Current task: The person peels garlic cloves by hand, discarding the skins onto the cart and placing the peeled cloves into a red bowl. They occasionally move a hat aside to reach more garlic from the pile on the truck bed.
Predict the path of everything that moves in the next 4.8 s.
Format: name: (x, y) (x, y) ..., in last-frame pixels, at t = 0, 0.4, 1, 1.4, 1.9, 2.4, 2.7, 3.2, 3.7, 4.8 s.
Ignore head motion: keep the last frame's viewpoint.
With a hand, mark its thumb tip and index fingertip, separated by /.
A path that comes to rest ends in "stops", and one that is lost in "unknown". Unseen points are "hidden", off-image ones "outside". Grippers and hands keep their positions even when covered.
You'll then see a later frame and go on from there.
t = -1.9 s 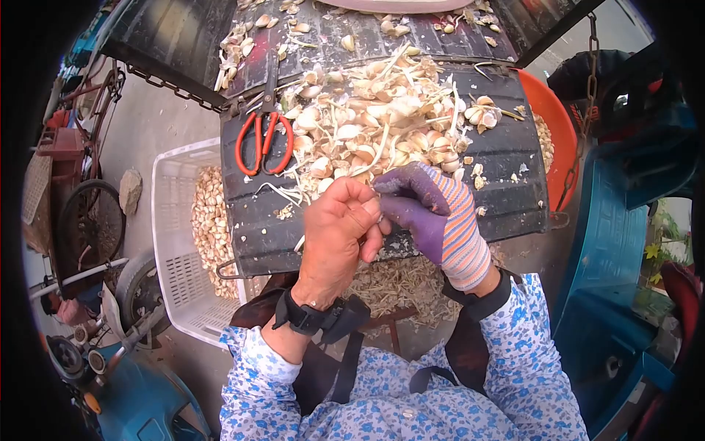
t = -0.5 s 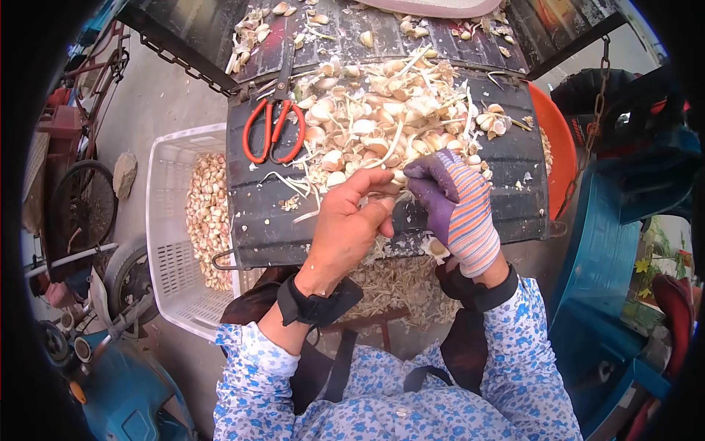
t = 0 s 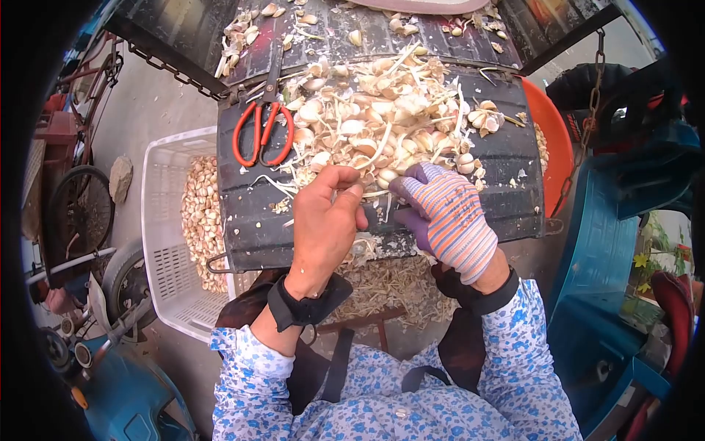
dry garlic stalk: (376, 194) (402, 190) (389, 145) (406, 162) (383, 342) hidden hidden hidden hidden hidden
small garlic clove cluster: hidden hidden hidden hidden hidden (450, 170) (440, 188) (446, 192) (434, 189) (428, 190)
left hand: (357, 189)/(361, 182) (383, 200)/(392, 190) (418, 189)/(413, 180) (435, 198)/(437, 194) (349, 158)/(368, 158) (420, 178)/(428, 186) (441, 191)/(438, 182) (441, 188)/(445, 186) (431, 188)/(429, 192) (440, 197)/(435, 194)
right hand: (407, 209)/(401, 186) (403, 199)/(400, 179) (431, 203)/(435, 173) (452, 191)/(449, 172) (438, 249)/(436, 238) (461, 184)/(467, 167) (455, 198)/(462, 177) (460, 191)/(457, 177) (436, 202)/(437, 181) (442, 179)/(441, 174)

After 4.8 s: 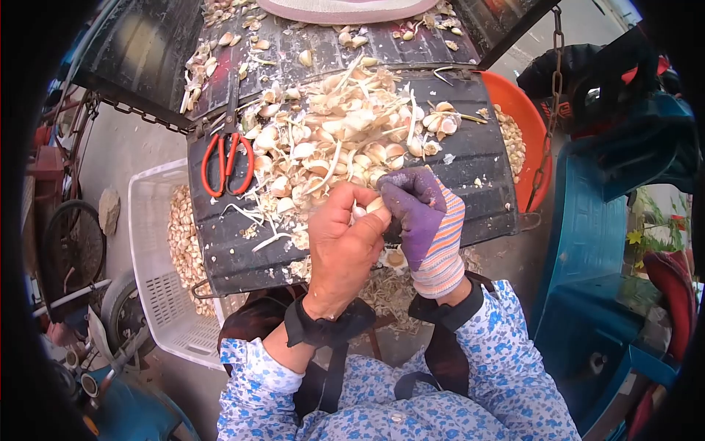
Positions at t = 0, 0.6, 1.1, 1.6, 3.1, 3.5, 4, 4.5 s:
small garlic clove cluster: (374, 205) (354, 211) hidden hidden hidden hidden hidden hidden
handful of garlic cloves: hidden hidden hidden hidden (365, 204) (364, 210) (366, 217) (387, 182)
left hand: (387, 211)/(381, 209) (346, 205)/(352, 188) (356, 198)/(362, 188) (394, 222)/(392, 213) (353, 218)/(353, 212) (360, 222)/(361, 207) (370, 227)/(370, 215) (387, 189)/(386, 179)
right hand: (389, 192)/(388, 187) (447, 163)/(441, 161) (403, 193)/(402, 169) (396, 206)/(393, 191) (374, 207)/(377, 191) (371, 209)/(374, 198) (378, 212)/(371, 194) (397, 160)/(398, 155)

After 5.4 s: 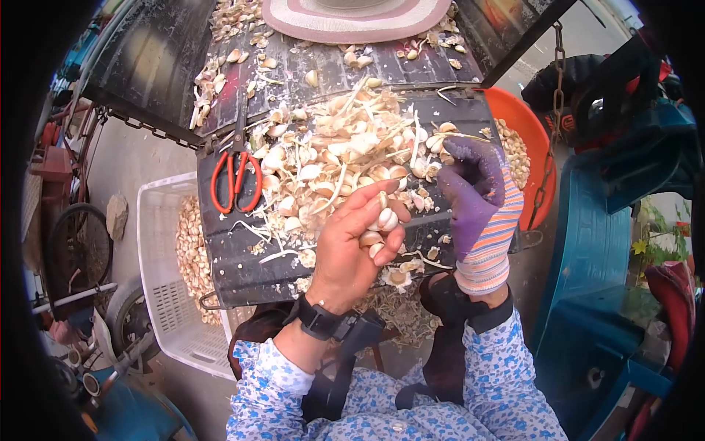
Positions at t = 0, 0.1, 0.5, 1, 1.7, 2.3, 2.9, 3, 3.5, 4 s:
handful of garlic cloves: (382, 222) (376, 221) (380, 226) (366, 237) hidden hidden hidden hidden hidden hidden
tan garlic clove: hidden hidden hidden hidden hidden (386, 211) (377, 222) (372, 228) (355, 228) (337, 229)
left hand: (373, 198)/(393, 188) (373, 203)/(388, 191) (371, 213)/(387, 204) (362, 217)/(376, 207) (228, 263)/(228, 238) (376, 217)/(383, 206) (365, 217)/(374, 224) (364, 224)/(371, 222) (346, 223)/(353, 214) (315, 202)/(344, 205)
right hand: (446, 171)/(448, 150) (433, 191)/(431, 167) (411, 221)/(408, 195) (423, 203)/(418, 185) (382, 215)/(383, 192) (400, 222)/(396, 196) (383, 237)/(382, 202) (383, 235)/(382, 206) (360, 234)/(364, 221) (435, 162)/(440, 136)

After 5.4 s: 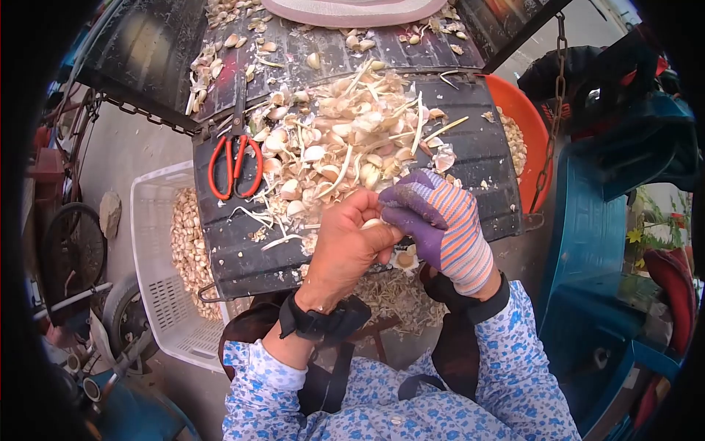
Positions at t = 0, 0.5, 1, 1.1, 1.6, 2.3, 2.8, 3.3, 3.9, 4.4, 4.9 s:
partial garlic bulb: (376, 224) (396, 215) (407, 209) (406, 211) (396, 209) (380, 207) (363, 234) (368, 237) (188, 408) (167, 359) hidden
yellowish garlic clove: hidden hidden hidden hidden (446, 158) (446, 158) (400, 196) (393, 203) hidden hidden hidden
left hand: (400, 229)/(396, 211) (411, 224)/(405, 216) (416, 218)/(411, 204) (415, 218)/(410, 203) (473, 386)/(483, 379) (370, 205)/(384, 198) (375, 200)/(374, 199) (380, 207)/(373, 199) (176, 403)/(179, 402) (144, 367)/(160, 356) (79, 319)/(99, 310)
right hand: (397, 216)/(393, 197) (400, 193)/(403, 185) (433, 174)/(430, 160) (431, 194)/(426, 175) (463, 330)/(451, 296) (444, 168)/(450, 136) (407, 210)/(399, 180) (412, 192)/(404, 181) (424, 166)/(419, 150) (431, 171)/(425, 158) (441, 170)/(436, 156)

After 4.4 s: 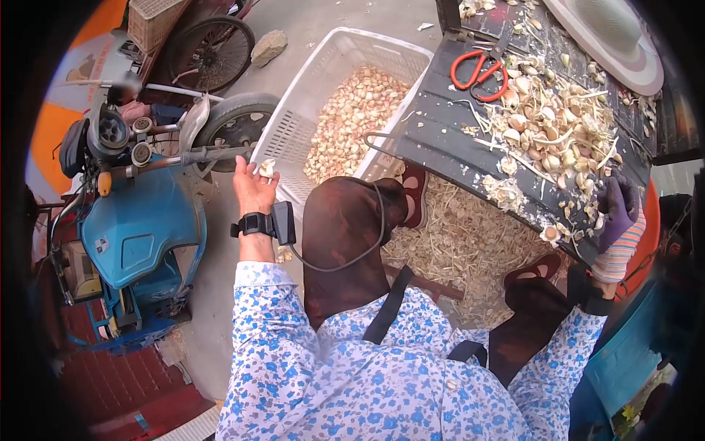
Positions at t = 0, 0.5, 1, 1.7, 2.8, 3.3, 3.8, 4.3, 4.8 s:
left hand: (237, 158)/(257, 164) (219, 69)/(238, 85) (109, 172)/(115, 167) (530, 172)/(522, 145) (560, 172)/(569, 157) (572, 172)/(573, 168) (568, 161)/(570, 161) (573, 166)/(573, 167) (565, 153)/(567, 156)
right hand: (613, 182)/(611, 173) (620, 185)/(620, 177) (619, 173)/(618, 170) (619, 189)/(618, 189) (580, 167)/(575, 162) (583, 173)/(583, 165) (574, 172)/(575, 161) (577, 175)/(576, 176) (581, 174)/(582, 164)

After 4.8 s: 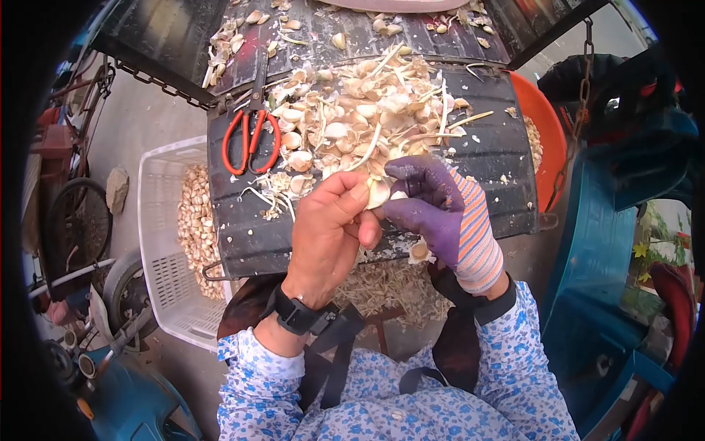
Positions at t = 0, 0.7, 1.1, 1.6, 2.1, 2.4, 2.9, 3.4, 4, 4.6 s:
large white garlic clove: (377, 193) (381, 187) (384, 198) (388, 213) (402, 292) (420, 281) (426, 275) (419, 261) (167, 275) (282, 294)
left hand: (362, 187)/(371, 183) (379, 187)/(382, 178) (403, 211)/(404, 198) (393, 221)/(392, 199) (406, 289)/(404, 275) (423, 275)/(417, 274) (429, 268)/(421, 270) (422, 263)/(420, 248) (173, 280)/(168, 263) (284, 305)/(285, 279)
right hand: (394, 200)/(393, 181) (530, 143)/(511, 138) (401, 200)/(409, 179) (401, 177)/(403, 177) (533, 282)/(530, 285) (476, 279)/(479, 278) (457, 267)/(459, 267) (581, 232)/(575, 227) (410, 226)/(412, 201) (288, 299)/(289, 275)

